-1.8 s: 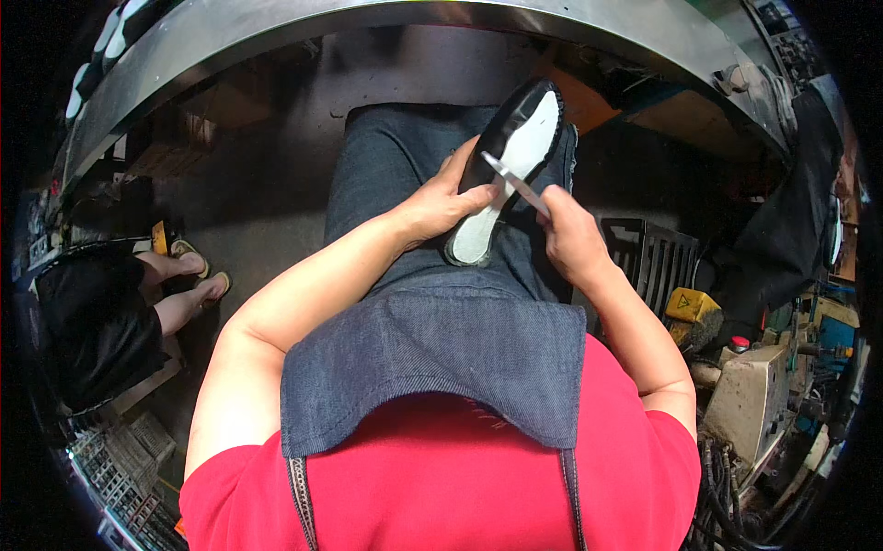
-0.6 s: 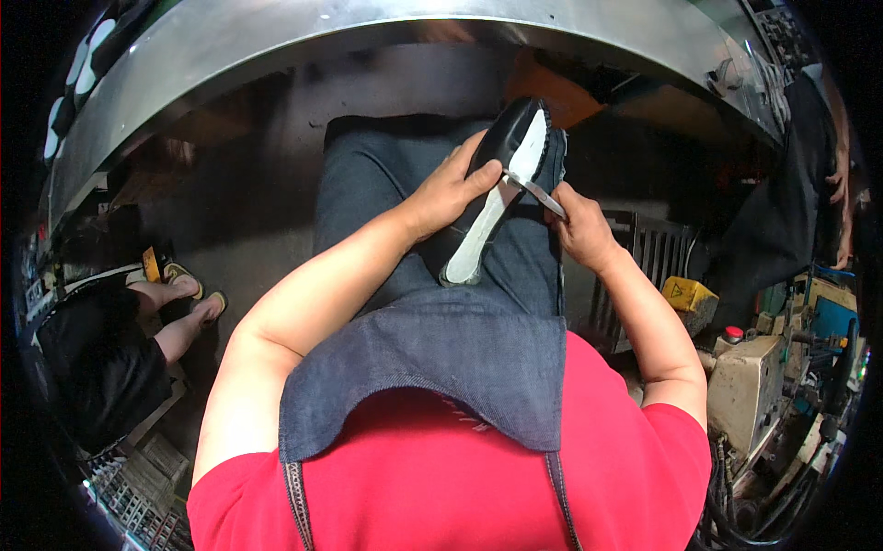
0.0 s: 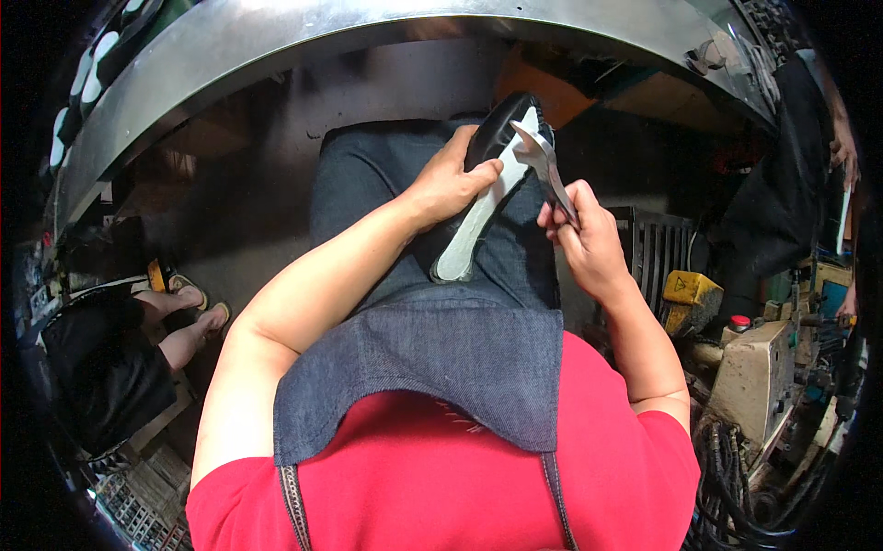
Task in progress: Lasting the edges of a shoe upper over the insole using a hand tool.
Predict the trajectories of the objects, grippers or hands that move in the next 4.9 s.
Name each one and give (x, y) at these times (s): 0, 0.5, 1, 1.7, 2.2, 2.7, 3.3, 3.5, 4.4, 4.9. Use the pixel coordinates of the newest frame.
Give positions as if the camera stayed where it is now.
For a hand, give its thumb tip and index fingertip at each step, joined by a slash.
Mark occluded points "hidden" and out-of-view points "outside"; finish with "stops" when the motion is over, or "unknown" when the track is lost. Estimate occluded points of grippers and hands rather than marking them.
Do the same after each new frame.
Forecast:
metal lasting pliers: (546, 168) (524, 157) (522, 154) (494, 183) (517, 151) (605, 227) (476, 193) (480, 187) (501, 136) (470, 93)
black shoe with white insole: (488, 186) (486, 184) (484, 186) (483, 181) (483, 176) (556, 127) outside stops
black shoe with white insole: hidden hidden hidden hidden hidden outside outside outside hidden (353, 170)
left hand: (501, 162)/(489, 133) (498, 167)/(485, 129) (497, 174)/(479, 136) (473, 209)/(466, 149) (475, 206)/(464, 146) (567, 150)/(563, 93) outside outside unknown
right hand: (560, 224)/(557, 212) (552, 194)/(543, 190) (543, 191)/(536, 185) (539, 210)/(532, 204) (543, 194)/(537, 188) (593, 245)/(586, 251) (502, 221)/(498, 202) (495, 217)/(497, 197) (505, 184)/(503, 175) (418, 170)/(448, 102)

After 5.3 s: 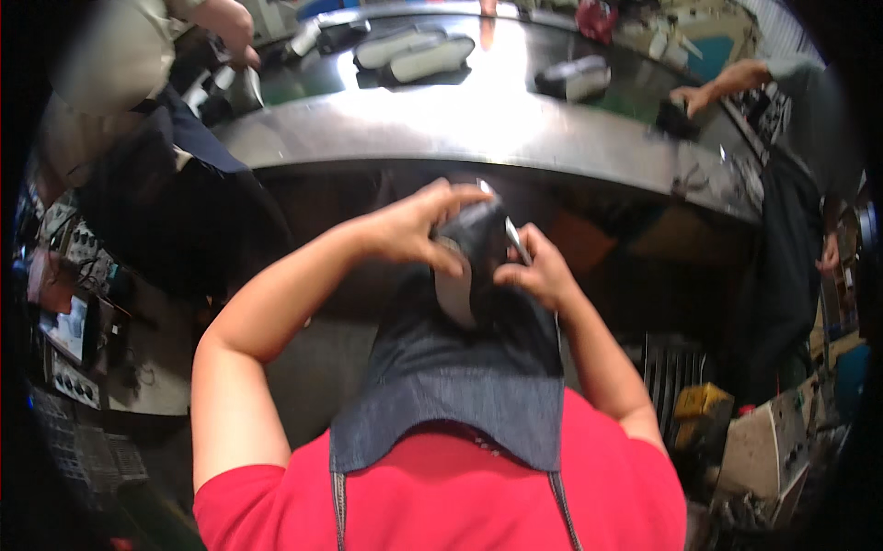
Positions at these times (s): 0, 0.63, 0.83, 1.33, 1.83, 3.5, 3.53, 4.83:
metal lasting pliers: (510, 231) (561, 210) (545, 214) (555, 271) (548, 265) (530, 235) (530, 233) (539, 265)
black shoe with white insole: (469, 258) (513, 257) (503, 259) (493, 252) (498, 252) (493, 260) (494, 259) (512, 269)
left hand: (456, 276)/(483, 192) (533, 255)/(543, 210) (525, 258)/(520, 212) (506, 234)/(508, 199) (513, 237)/(511, 199) (487, 252)/(475, 224) (481, 246)/(475, 227) (503, 263)/(490, 239)
right hand: (491, 279)/(509, 248) (514, 270)/(550, 242) (508, 273)/(533, 245) (558, 323)/(547, 300) (546, 315)/(544, 301) (530, 266)/(525, 259) (530, 265)/(524, 258) (562, 288)/(562, 281)

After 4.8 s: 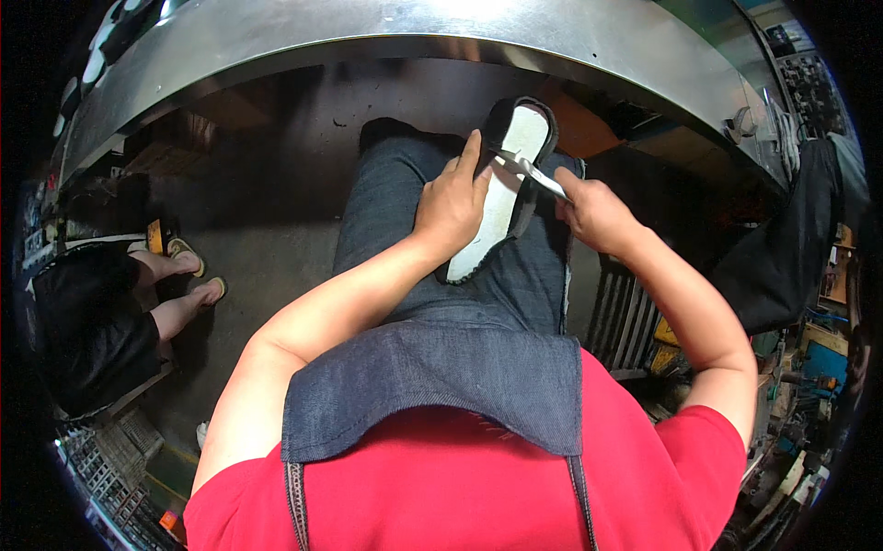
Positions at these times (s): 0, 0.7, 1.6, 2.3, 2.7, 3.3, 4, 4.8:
metal lasting pliers: (535, 174) (542, 180) (538, 170) (513, 220) (518, 230) (528, 195) (513, 237) (510, 231)
left hand: (488, 172)/(470, 136) (505, 154)/(481, 134) (505, 179)/(488, 145) (485, 231)/(467, 165) (489, 186)/(465, 163) (494, 201)/(480, 165) (479, 237)/(467, 161) (482, 243)/(463, 166)
right hand: (563, 208)/(563, 199) (563, 212)/(561, 207) (559, 207)/(555, 205) (553, 257)/(542, 245) (548, 260)/(548, 253) (547, 233)/(543, 230) (556, 276)/(536, 259) (553, 258)/(537, 239)

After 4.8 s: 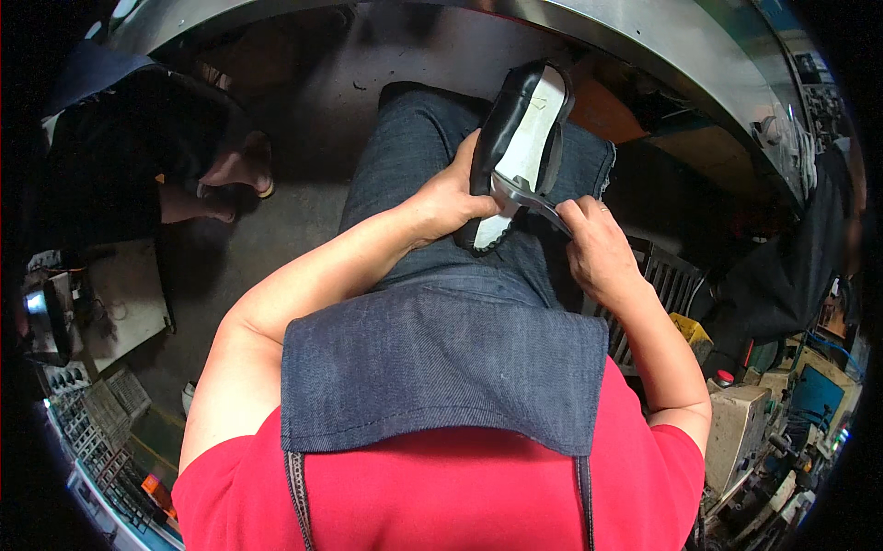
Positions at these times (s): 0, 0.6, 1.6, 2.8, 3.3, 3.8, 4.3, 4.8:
metal lasting pliers: (534, 202) (545, 191) (535, 174) (547, 170) (632, 176) (664, 66) (650, 70) (588, 203)
black shoe with white insole: (517, 156) (516, 156) (517, 158) (512, 156) (529, 139) (549, 185) (545, 175) (547, 174)
left hand: (505, 210)/(492, 130) (507, 192)/(484, 132) (498, 218)/(495, 126) (501, 213)/(496, 128) (512, 162)/(542, 160) (523, 177)/(524, 139) (521, 166)/(517, 102) (531, 186)/(515, 132)
right hand: (575, 236)/(562, 213) (575, 213)/(578, 206) (562, 217)/(558, 209) (576, 215)/(574, 207) (561, 227)/(603, 216) (620, 114)/(647, 110) (618, 98)/(636, 107) (597, 262)/(583, 232)

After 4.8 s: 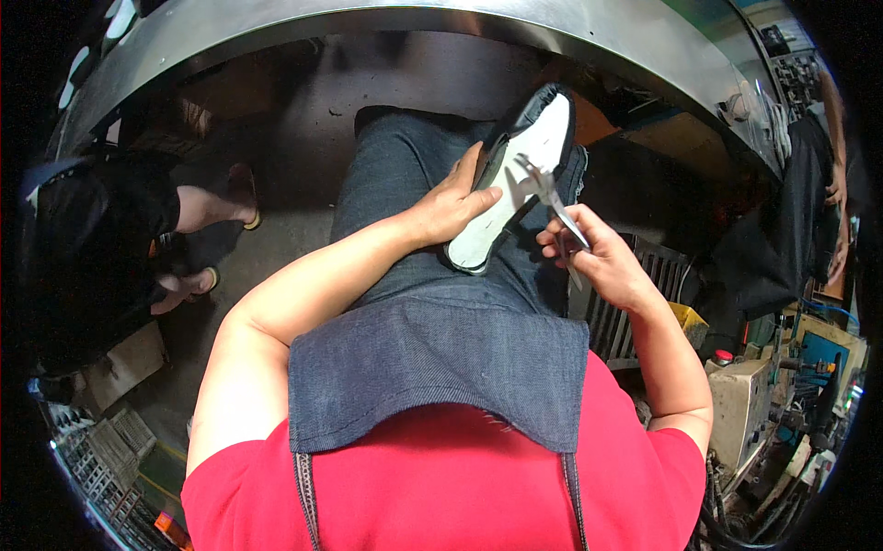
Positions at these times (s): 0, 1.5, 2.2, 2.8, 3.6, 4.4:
metal lasting pliers: (555, 201) (536, 207) (536, 213) (537, 190) (556, 178) (563, 169)
left hand: (498, 192)/(478, 142) (507, 206)/(474, 139) (499, 186)/(477, 132) (504, 198)/(476, 132) (515, 177)/(483, 131) (524, 172)/(494, 126)
right hand: (570, 258)/(552, 231) (573, 231)/(569, 219) (570, 243)/(563, 233) (558, 227)/(552, 222) (587, 225)/(569, 204) (591, 217)/(586, 205)

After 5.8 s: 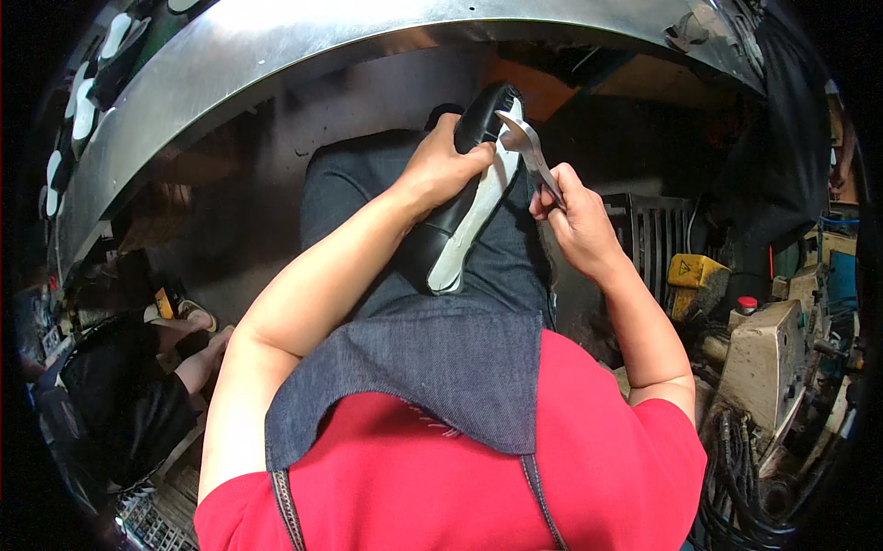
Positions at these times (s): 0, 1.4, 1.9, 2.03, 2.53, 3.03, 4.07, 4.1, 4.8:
metal lasting pliers: (534, 158) (512, 172) (533, 151) (521, 151) (548, 165) (531, 160) (484, 205) (479, 203) (468, 187)
black shoe with white insole: (472, 189) (461, 189) (467, 185) (463, 186) (471, 184) (477, 172) outside stops
left hand: (492, 147)/(464, 129) (462, 200)/(456, 125) (480, 186)/(450, 124) (476, 186)/(447, 127) (483, 197)/(450, 130) (484, 188)/(449, 124) outside outside unknown
right hand: (553, 202)/(552, 198) (536, 211)/(536, 202) (544, 192)/(538, 186) (539, 197)/(534, 186) (560, 216)/(555, 206) (545, 195)/(542, 189) (514, 224)/(507, 210) (511, 225)/(502, 212) (501, 211)/(489, 195)

